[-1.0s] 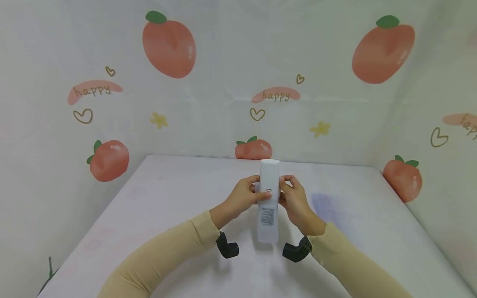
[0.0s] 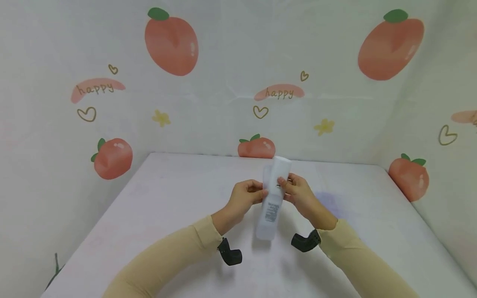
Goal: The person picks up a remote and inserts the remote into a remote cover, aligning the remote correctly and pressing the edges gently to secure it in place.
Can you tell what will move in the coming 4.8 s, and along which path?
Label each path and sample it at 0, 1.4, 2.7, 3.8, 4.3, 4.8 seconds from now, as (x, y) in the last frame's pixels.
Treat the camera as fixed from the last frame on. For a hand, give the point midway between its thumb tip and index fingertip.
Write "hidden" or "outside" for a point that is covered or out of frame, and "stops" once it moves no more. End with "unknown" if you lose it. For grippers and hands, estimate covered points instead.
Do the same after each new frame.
white remote in translucent cover: (273, 199) (270, 206) (261, 191) (261, 202) (261, 194) (266, 197)
left hand: (265, 191) (263, 190) (258, 176) (262, 188) (260, 182) (254, 182)
right hand: (276, 178) (269, 188) (268, 187) (270, 182) (266, 174) (268, 178)

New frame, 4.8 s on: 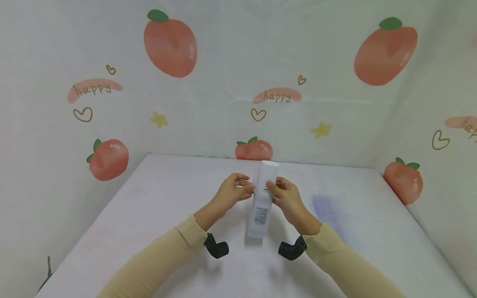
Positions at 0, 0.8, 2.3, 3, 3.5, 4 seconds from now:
left hand: (251, 184) (248, 185) (252, 182) (256, 181) (263, 177) (264, 184)
right hand: (266, 181) (259, 182) (262, 183) (264, 191) (270, 178) (272, 177)

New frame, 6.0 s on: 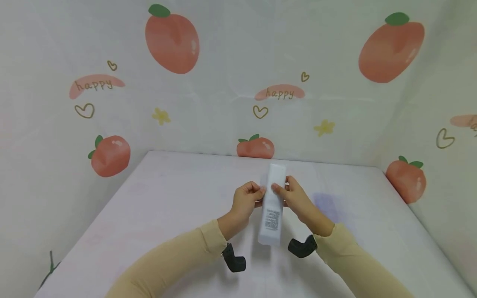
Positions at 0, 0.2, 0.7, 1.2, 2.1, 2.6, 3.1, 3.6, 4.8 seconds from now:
white remote in translucent cover: (274, 204) (274, 204) (269, 205) (270, 202) (266, 198) (261, 195) stops
left hand: (263, 191) (264, 187) (264, 180) (262, 183) (265, 184) (260, 179) stops

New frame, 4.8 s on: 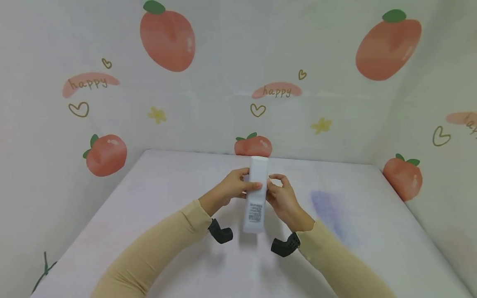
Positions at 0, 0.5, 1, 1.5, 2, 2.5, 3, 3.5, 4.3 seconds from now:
white remote in translucent cover: (256, 195) (255, 200) (264, 196) (268, 197) (265, 199) (263, 204) (267, 201) (264, 202) (257, 192)
right hand: (266, 178) (258, 181) (268, 176) (269, 178) (265, 180) (263, 187) (267, 182) (263, 180) (262, 183)

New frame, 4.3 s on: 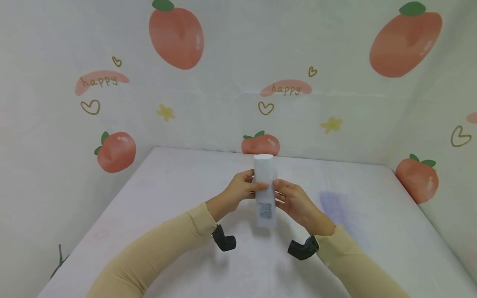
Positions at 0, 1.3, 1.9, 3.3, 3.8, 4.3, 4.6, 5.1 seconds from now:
white remote in translucent cover: (265, 191) (263, 186) (259, 194) (266, 194) (270, 194) (267, 200) (267, 200) (276, 197)
right hand: (269, 182) (270, 169) (263, 171) (269, 174) (269, 176) (264, 181) (264, 182) (275, 177)

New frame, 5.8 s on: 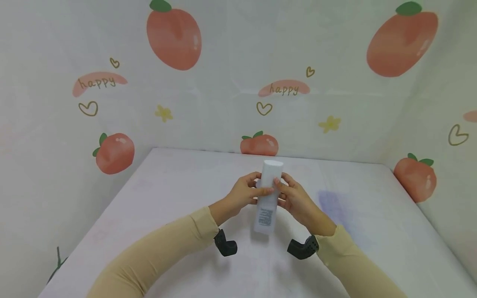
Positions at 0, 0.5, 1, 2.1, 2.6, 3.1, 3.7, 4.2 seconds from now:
right hand: (274, 176) (270, 185) (270, 184) (273, 176) (273, 170) (264, 177) (274, 176) (271, 178)

